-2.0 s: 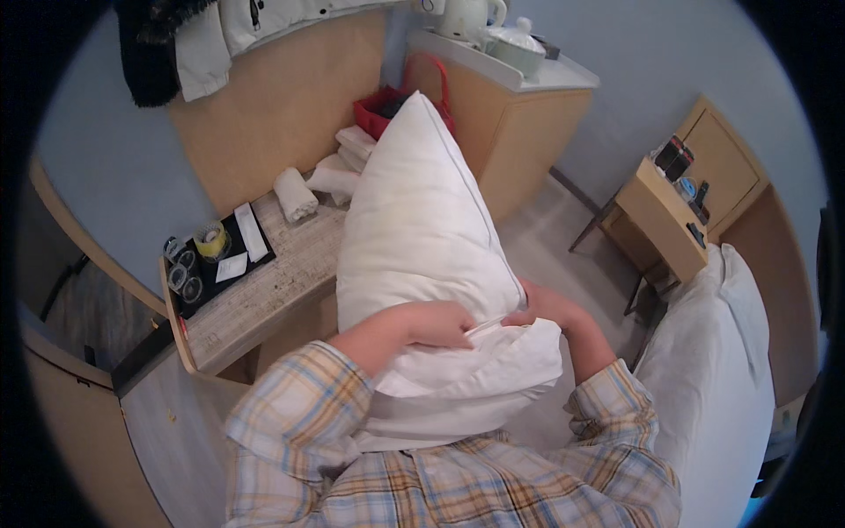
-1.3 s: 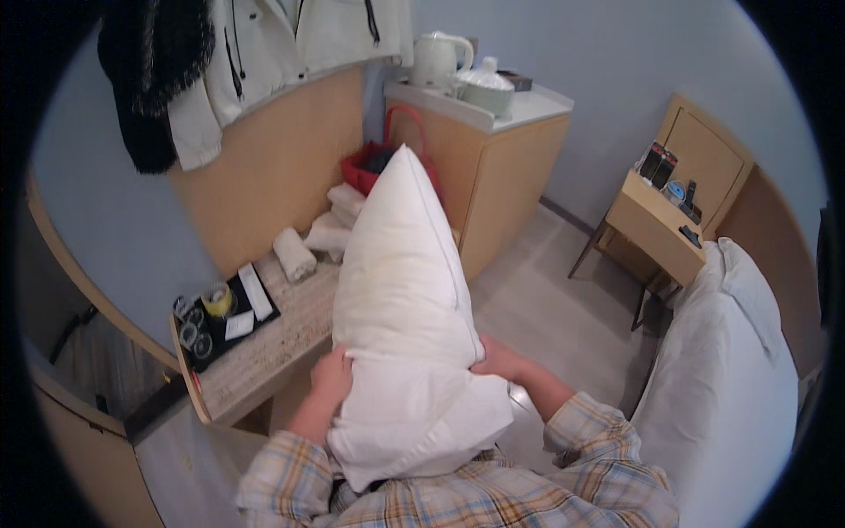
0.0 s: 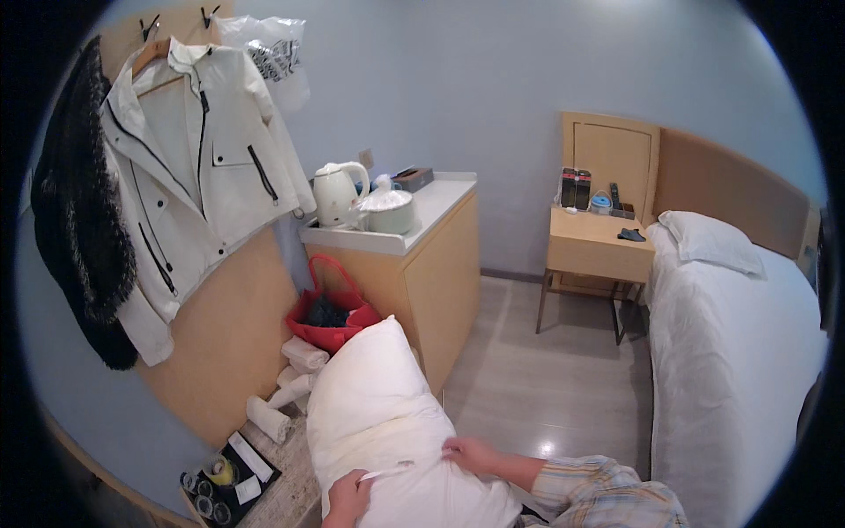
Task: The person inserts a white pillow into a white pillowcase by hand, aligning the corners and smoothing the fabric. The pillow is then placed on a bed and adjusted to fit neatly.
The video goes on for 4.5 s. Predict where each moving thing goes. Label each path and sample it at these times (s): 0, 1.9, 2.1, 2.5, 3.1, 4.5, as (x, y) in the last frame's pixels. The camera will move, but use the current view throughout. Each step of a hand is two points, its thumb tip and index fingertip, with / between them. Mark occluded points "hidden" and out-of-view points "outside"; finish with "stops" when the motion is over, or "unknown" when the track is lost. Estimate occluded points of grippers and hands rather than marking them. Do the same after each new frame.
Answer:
white pillow: (385, 436) (365, 464) (372, 455) (383, 454) (395, 445) (393, 461)
white pillowcase: (429, 502) outside outside (410, 516) (416, 501) (425, 519)
left hand: (376, 481)/(369, 476) (337, 501)/(337, 497) (345, 499)/(344, 496) (344, 495)/(339, 494) (384, 492)/(380, 492) outside/(330, 525)
right hand: (441, 456)/(443, 452) outside/(389, 522) (372, 493)/(380, 490) (432, 445)/(437, 445) (469, 510)/(466, 502) (510, 467)/(506, 463)

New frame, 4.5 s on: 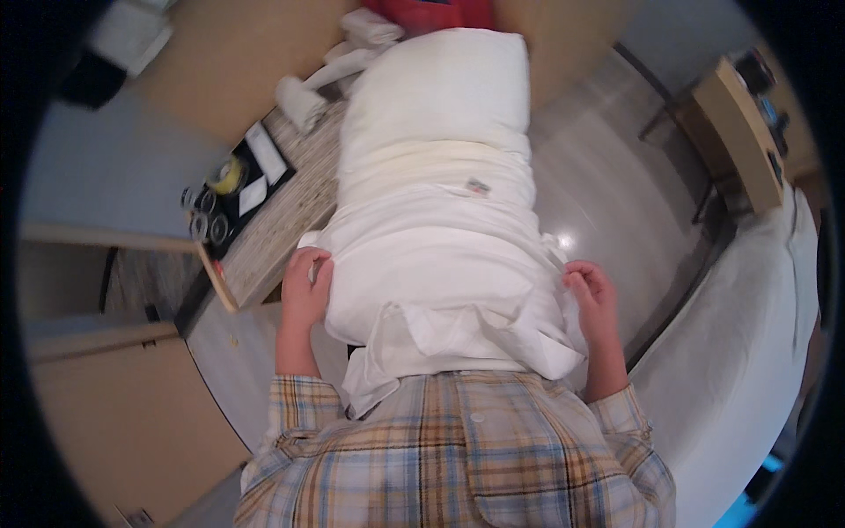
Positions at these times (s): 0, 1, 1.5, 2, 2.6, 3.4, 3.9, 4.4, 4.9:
white pillow: (438, 191) (354, 222) (371, 213) (354, 216) (366, 198) (363, 201) (368, 203) (366, 203) (388, 197)
white pillowcase: (442, 290) (354, 292) (364, 292) (349, 297) (356, 288) (364, 288) stops
left hand: (329, 266)/(326, 259) (265, 247)/(262, 246) (299, 311)/(306, 301) (278, 283)/(274, 271) (296, 289)/(299, 283) (315, 228)/(314, 227) (291, 247)/(291, 245) (290, 260)/(294, 270) (277, 264)/(276, 261)
right hand: (569, 277)/(566, 267) (385, 275)/(384, 264) (336, 264)/(340, 255) (332, 257)/(339, 251) (330, 272)/(335, 258) (353, 195)/(353, 197) (332, 234)/(339, 223) (347, 193)/(355, 191) (342, 214)/(352, 206)

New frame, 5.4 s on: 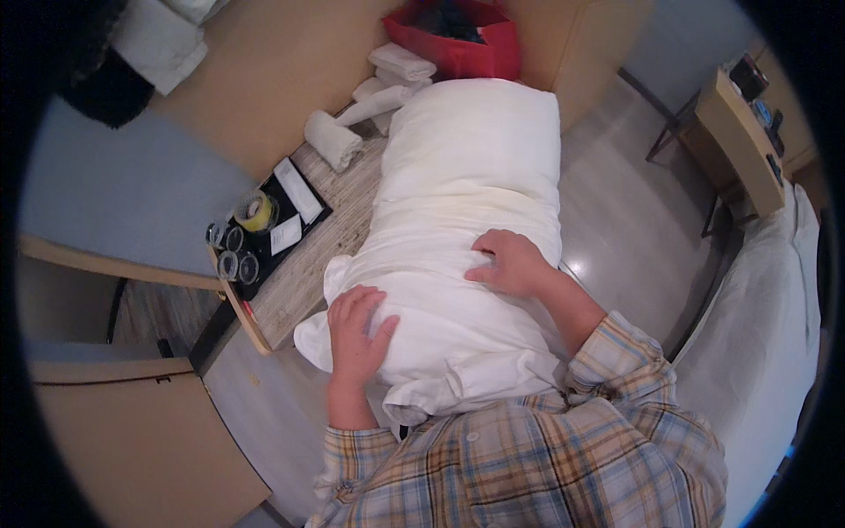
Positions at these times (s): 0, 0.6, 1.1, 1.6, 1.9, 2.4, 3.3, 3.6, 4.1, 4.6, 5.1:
white pillow: (462, 231) (474, 235) (489, 233) (506, 237) (505, 229) (485, 219) (486, 207) (482, 218) (480, 227) (479, 227) (475, 240)
white pillowcase: (442, 323) (466, 317) (476, 320) (505, 327) (511, 322) (484, 311) (496, 296) (491, 300) (480, 306) (481, 303) (481, 314)
left hand: (397, 320)/(383, 299) (445, 365)/(472, 337) (483, 367)/(489, 352) (514, 394)/(529, 378) (435, 271)/(431, 252) (398, 194)/(392, 189) (431, 220)/(428, 213) (386, 276)/(382, 265) (360, 274)/(358, 276) (383, 242)/(380, 244) (415, 331)/(405, 307)
right hand: (474, 264)/(479, 254) (527, 259)/(536, 247) (547, 293)/(551, 289) (567, 241)/(569, 236) (547, 236)/(541, 232) (503, 229)/(505, 231) (546, 199)/(550, 202) (546, 206)/(552, 196) (476, 342)/(466, 302) (480, 367)/(487, 356) (502, 302)/(507, 292)

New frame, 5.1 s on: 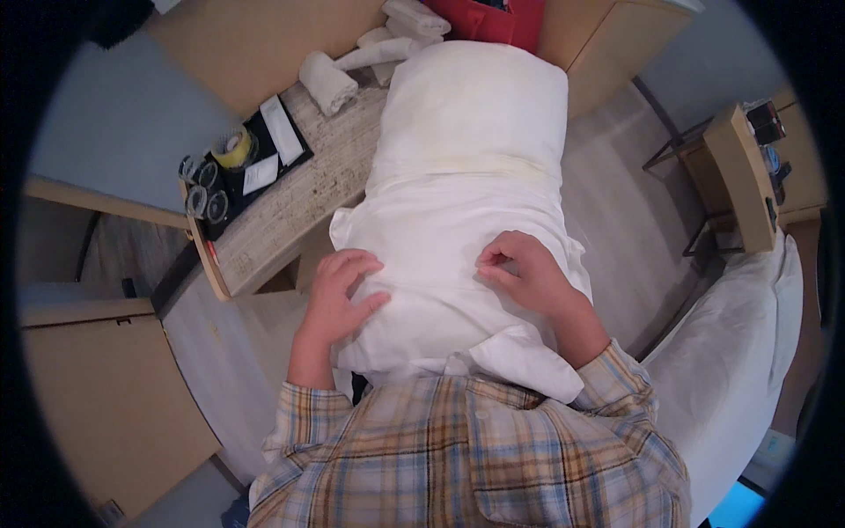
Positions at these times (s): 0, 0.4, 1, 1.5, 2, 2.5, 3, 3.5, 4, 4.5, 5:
white pillow: (462, 205) (459, 218) (437, 253) (434, 247) (419, 245) (427, 231) (427, 228) (431, 216) (428, 218) (450, 216) (464, 215)
white pillowcase: (456, 284) (454, 295) (422, 325) (424, 318) (413, 314) (416, 306) (419, 306) (418, 299) (418, 298) (435, 297) (446, 293)
left hand: (382, 292)/(375, 265) (368, 317)/(341, 281) (255, 277)/(258, 254) (300, 339)/(295, 322) (318, 321)/(292, 301) (300, 303)/(305, 297) (314, 311)/(314, 308) (318, 268)/(318, 266) (310, 264)/(311, 263) (315, 299)/(314, 291) (313, 292)/(323, 279)
right hand: (481, 276)/(487, 266) (503, 390)/(493, 372) (513, 416)/(511, 409) (488, 339)/(492, 320) (498, 258)/(503, 256) (470, 308)/(473, 299) (468, 311)/(472, 306) (472, 278)/(478, 273) (494, 300)/(494, 295) (528, 269)/(529, 268) (544, 304)/(544, 300)

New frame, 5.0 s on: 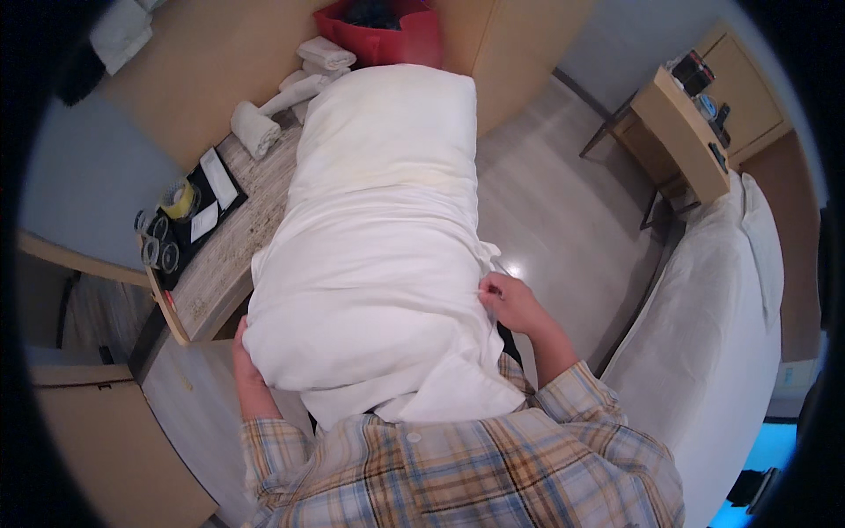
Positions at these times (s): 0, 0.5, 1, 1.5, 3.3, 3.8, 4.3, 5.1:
left hand: (258, 323)/(266, 309) (251, 290)/(255, 280) (253, 288)/(254, 280) (272, 284)/(270, 269) (246, 308)/(241, 302) (241, 346)/(245, 344) (251, 335)/(239, 318) (283, 311)/(278, 301)
right hand: (483, 296)/(484, 292) (482, 271)/(479, 264) (406, 264)/(413, 259) (401, 212)/(404, 214) (407, 217)/(414, 212) (425, 246)/(432, 235) (450, 269)/(461, 258) (465, 298)/(469, 295)

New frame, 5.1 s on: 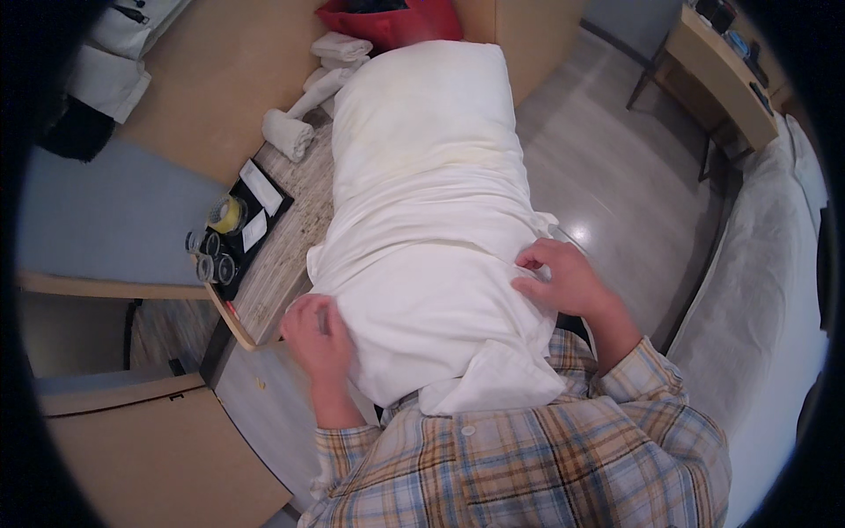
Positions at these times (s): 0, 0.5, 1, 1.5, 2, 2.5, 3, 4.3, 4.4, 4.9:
white pillow: (429, 209) (432, 208) (438, 211) (439, 212) (431, 206) (429, 207) (425, 206) (430, 193) (430, 192) (438, 168)
white pillowcase: (433, 297) (436, 293) (447, 291) (446, 291) (440, 288) (440, 288) (434, 288) (443, 279) (443, 274) (452, 248)
left hand: (339, 310)/(333, 301) (445, 340)/(440, 308) (442, 331)/(442, 332) (456, 324)/(452, 321) (421, 315)/(419, 306) (321, 254)/(317, 245) (344, 268)/(337, 256) (342, 239)/(335, 229) (348, 236)/(340, 224) (352, 220)/(363, 218)
right hand: (523, 277)/(528, 273) (538, 280)/(540, 278) (544, 237)/(547, 236) (493, 255)/(495, 231) (468, 207)/(472, 202) (466, 226)/(470, 213) (460, 251)/(462, 231) (510, 191)/(518, 189) (506, 187)/(520, 182) (503, 159)/(504, 159)

